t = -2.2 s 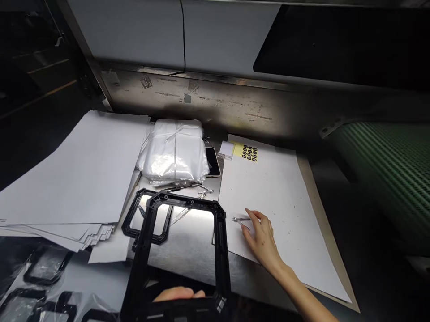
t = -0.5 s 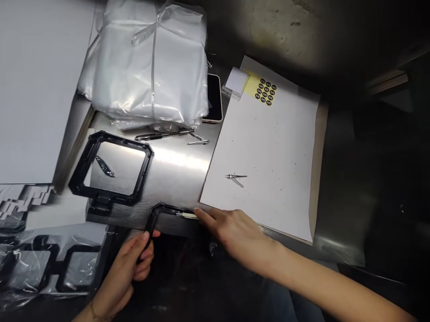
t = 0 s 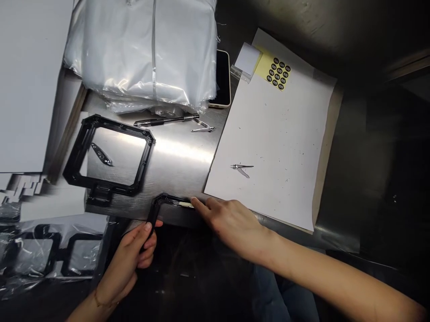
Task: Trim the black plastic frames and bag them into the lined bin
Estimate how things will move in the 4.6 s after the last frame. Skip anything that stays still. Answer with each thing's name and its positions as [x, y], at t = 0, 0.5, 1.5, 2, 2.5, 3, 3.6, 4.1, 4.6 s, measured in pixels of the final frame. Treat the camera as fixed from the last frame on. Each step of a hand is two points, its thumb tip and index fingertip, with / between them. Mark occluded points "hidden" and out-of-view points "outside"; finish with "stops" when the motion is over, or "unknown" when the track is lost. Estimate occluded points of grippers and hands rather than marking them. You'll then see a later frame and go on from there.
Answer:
cream-handled craft knife: [191, 206] [191, 206] [201, 212] [199, 219] [200, 215] stops
right hand: [216, 212]/[193, 198] [215, 214]/[192, 198] [221, 225]/[210, 223] [203, 225]/[207, 237] [201, 216]/[196, 220] [221, 229]/[203, 210] [213, 227]/[202, 209] stops

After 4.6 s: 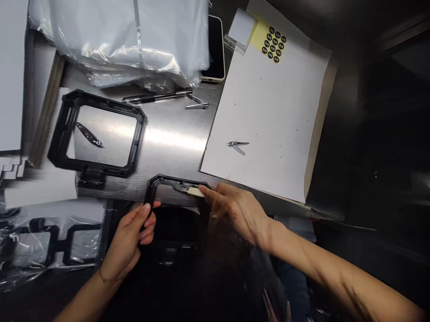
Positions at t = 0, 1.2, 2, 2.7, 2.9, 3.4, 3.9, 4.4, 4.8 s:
cream-handled craft knife: [198, 192] [193, 180] [187, 186] [191, 188] [189, 192] [201, 166] [190, 192] stops
right hand: [211, 201]/[199, 186] [204, 185]/[192, 176] [208, 191]/[192, 183] [199, 189]/[212, 197] [193, 193]/[204, 204] [210, 171]/[202, 162] [204, 198]/[192, 184] [205, 197]/[193, 184] [205, 195]/[192, 183]

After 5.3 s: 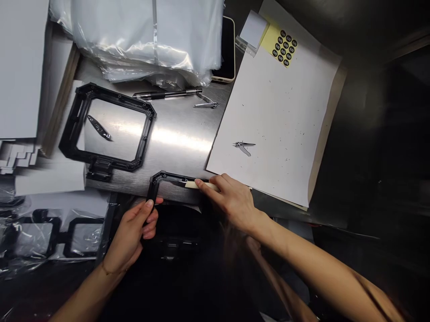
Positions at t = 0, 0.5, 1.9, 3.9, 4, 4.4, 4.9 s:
black plastic frame: [177, 213] [177, 213] [178, 214] hidden outside hidden hidden
cream-handled craft knife: [193, 185] [193, 185] [212, 162] [202, 157] stops
left hand: [154, 199]/[163, 201] [154, 200]/[163, 201] [155, 200]/[153, 213] unknown
right hand: [211, 188]/[196, 180] [211, 189]/[196, 179] [164, 183]/[169, 190] outside unknown

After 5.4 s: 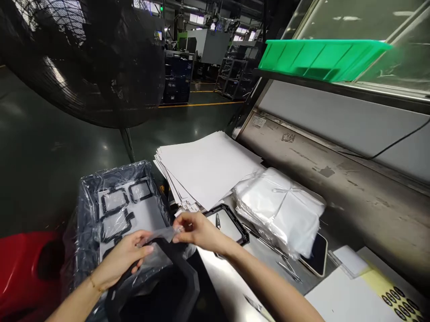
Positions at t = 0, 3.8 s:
left hand: [157, 243]/[158, 234] [183, 238]/[186, 236]
right hand: [172, 237]/[176, 230] [212, 253]/[219, 235]

